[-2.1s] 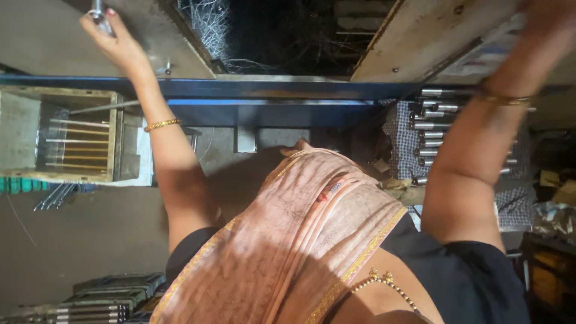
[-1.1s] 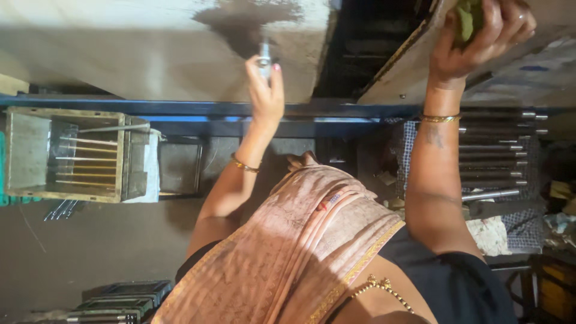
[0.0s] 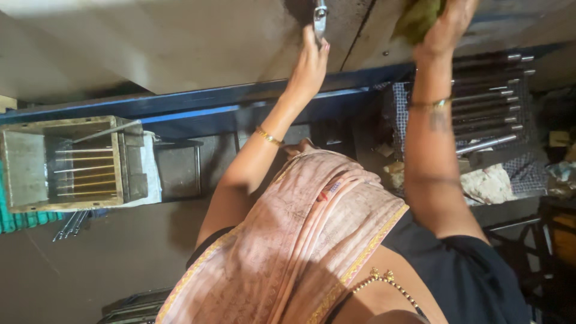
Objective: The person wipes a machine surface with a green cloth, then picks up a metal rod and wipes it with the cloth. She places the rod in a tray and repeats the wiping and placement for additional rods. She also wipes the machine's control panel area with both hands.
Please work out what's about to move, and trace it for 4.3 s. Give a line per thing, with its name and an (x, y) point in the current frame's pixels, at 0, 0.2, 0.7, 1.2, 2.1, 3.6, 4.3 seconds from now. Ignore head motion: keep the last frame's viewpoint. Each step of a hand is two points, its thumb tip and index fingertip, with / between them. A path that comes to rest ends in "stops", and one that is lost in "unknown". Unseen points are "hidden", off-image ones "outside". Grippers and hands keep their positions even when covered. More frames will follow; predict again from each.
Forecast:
beige sliding machine door with metal handle: (216, 40) (197, 67) stops
green cloth: (419, 20) (377, 63) (335, 126) (339, 142) (381, 141) (370, 127) (380, 98)
shiny hollow steel tube: (480, 146) (480, 146) (480, 146) (480, 146) (480, 146) (468, 157) (387, 104)
left hand: (327, 46)/(317, 24) (320, 81)/(309, 57) (316, 119)/(309, 118) (327, 137)/(323, 127) (359, 101)/(377, 108) (353, 112)/(375, 109) (397, 88)/(386, 78)
right hand: outside (422, 31)/(379, 27) (353, 122)/(349, 93) (361, 138)/(361, 130) (410, 144)/(413, 125) (440, 161)/(441, 162) (390, 150)/(403, 138)

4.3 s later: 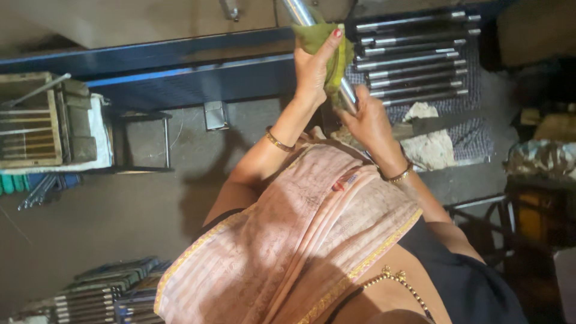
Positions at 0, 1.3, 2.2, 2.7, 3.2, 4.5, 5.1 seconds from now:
green cloth: (326, 50) (274, 18) (310, 42) (328, 55) (335, 57) (380, 84) (349, 61)
shiny hollow steel tube: (326, 52) (301, 43) (327, 29) (322, 46) (336, 49) (454, 72) (468, 85)
left hand: (340, 36)/(332, 28) outside (255, 20)/outside (345, 53)/(344, 47) (360, 59)/(351, 52) (376, 103)/(370, 70) (367, 97)/(359, 55)
right hand: (339, 108)/(352, 94) (344, 108)/(355, 93) (338, 100)/(348, 85) (353, 89)/(344, 84) (371, 59)/(365, 19) (539, 57)/(534, 63) (561, 86)/(567, 92)

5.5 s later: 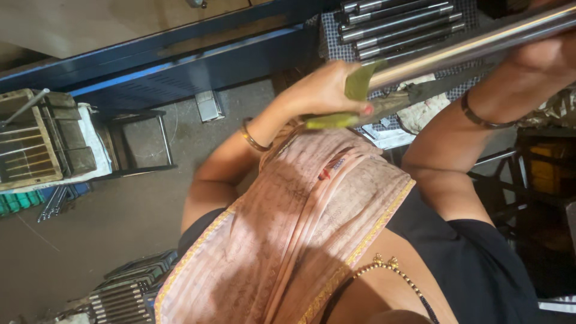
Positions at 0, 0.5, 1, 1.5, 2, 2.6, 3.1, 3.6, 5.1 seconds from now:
green cloth: (353, 92) hidden (362, 88) (346, 66) (371, 69) (396, 70) (398, 72) (410, 67) (410, 67)
shiny hollow steel tube: (468, 51) (457, 64) (443, 28) (361, 39) (305, 47) (299, 78) (282, 84) (291, 88) (306, 63)
thin cleaning rod with gray-brown rag: (405, 96) (405, 96) (405, 96) (405, 96) (405, 96) (405, 96) (405, 96) (421, 103) (482, 67)
left hand: (367, 115)/(358, 90) (339, 73)/(361, 89) (386, 95)/(376, 58) (304, 32)/(340, 11) (260, 35)/(288, 18) (310, 67)/(303, 77) (283, 76)/(278, 83) (298, 84)/(292, 89) (329, 63)/(319, 71)
right hand: (551, 27)/(566, 31) (557, 18)/(574, 29) outside (457, 17)/outside (379, 67)/(385, 45) (337, 79)/(344, 71) (352, 83)/(373, 73) (431, 82)/(454, 89) (470, 45)/(474, 31)

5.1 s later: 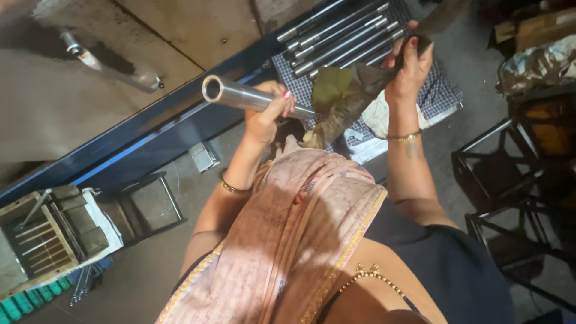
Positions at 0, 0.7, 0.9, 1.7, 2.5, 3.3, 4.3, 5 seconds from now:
shiny hollow steel tube: (265, 101) (311, 50) (312, 51) (315, 58) (335, 59) (335, 46) (344, 42) (272, 49)
thin cleaning rod with gray-brown rag: (378, 79) (250, 138) (304, 114) (315, 112) (330, 118) (255, 188) (250, 234) (317, 143)
off-white rag with pink print: (380, 114) (380, 114) (380, 114) (380, 114) (414, 70) (344, 78) (375, 124) (365, 150)
left hand: (286, 95)/(280, 104) (339, 47)/(336, 24) (341, 47)/(338, 38) (340, 56)/(340, 49) (361, 66)/(356, 54) (362, 54)/(361, 37) (371, 48)/(368, 41) (298, 32)/(302, 21)
right hand: (413, 41)/(413, 28) (323, 90)/(322, 75) (343, 95)/(348, 30) (336, 121)/(348, 84) (440, 53)/(438, 33) (360, 59)/(369, 31) (368, 76)/(382, 49) (353, 65)/(357, 49)

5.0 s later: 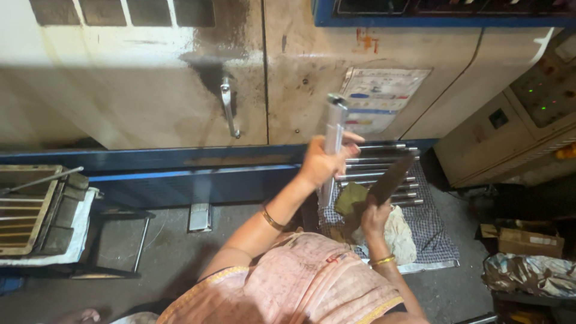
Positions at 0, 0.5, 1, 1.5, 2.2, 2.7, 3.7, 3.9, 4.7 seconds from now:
shiny hollow steel tube: (333, 148) (247, 115) (241, 117) (256, 127) (216, 128) (245, 126) (334, 159) (350, 181) (337, 227)
thin cleaning rod with gray-brown rag: (373, 200) (402, 170) (398, 182) (363, 197) (345, 203) (341, 191) (345, 95) (407, 132) (383, 215)
left hand: (356, 146)/(360, 141) (211, 88)/(225, 103) (212, 86)/(222, 102) (244, 101)/(252, 120) (176, 91)/(191, 110) (214, 92)/(225, 107) (358, 154)/(349, 164) (366, 187)/(354, 193) (338, 228)/(335, 227)
right hand: (372, 194)/(377, 184) (399, 177)/(404, 159) (400, 183)/(390, 164) (355, 219)/(363, 172) (435, 254)/(424, 235) (446, 226)/(418, 209) (377, 184)/(358, 171) (423, 175)/(404, 149) (389, 204)/(383, 200)

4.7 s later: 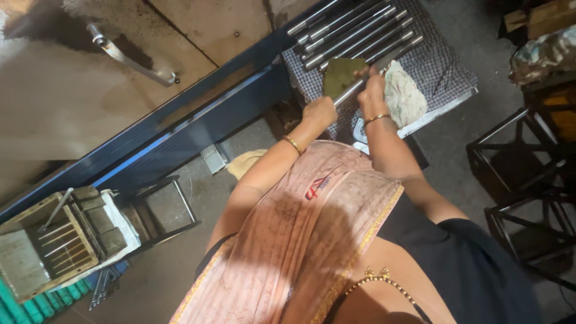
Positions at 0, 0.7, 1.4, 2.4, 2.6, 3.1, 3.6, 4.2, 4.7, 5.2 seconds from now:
shiny hollow steel tube: (331, 106) (299, 140) (218, 171) (266, 155) (255, 175) (207, 206) (186, 242) (181, 257) (194, 250) (158, 259)
thin cleaning rod with gray-brown rag: (376, 68) (389, 95) (397, 100) (293, 146) stops
left hand: (333, 107)/(330, 106) (312, 139)/(308, 137) (232, 161)/(228, 156) (273, 155)/(263, 140) (271, 162)/(262, 149) (218, 202)/(207, 189) (197, 235)/(181, 228) (188, 250)/(172, 239) (203, 235)/(190, 233) (147, 252)/(154, 251)
right hand: (378, 52)/(370, 51) (446, 58)/(437, 57) (472, 62)/(454, 63) (263, 180)/(247, 160) (252, 201)/(235, 183) (230, 228)/(214, 216) (211, 257)/(193, 252) (204, 274)/(186, 270) (195, 281)/(173, 272) (204, 218)/(176, 204)

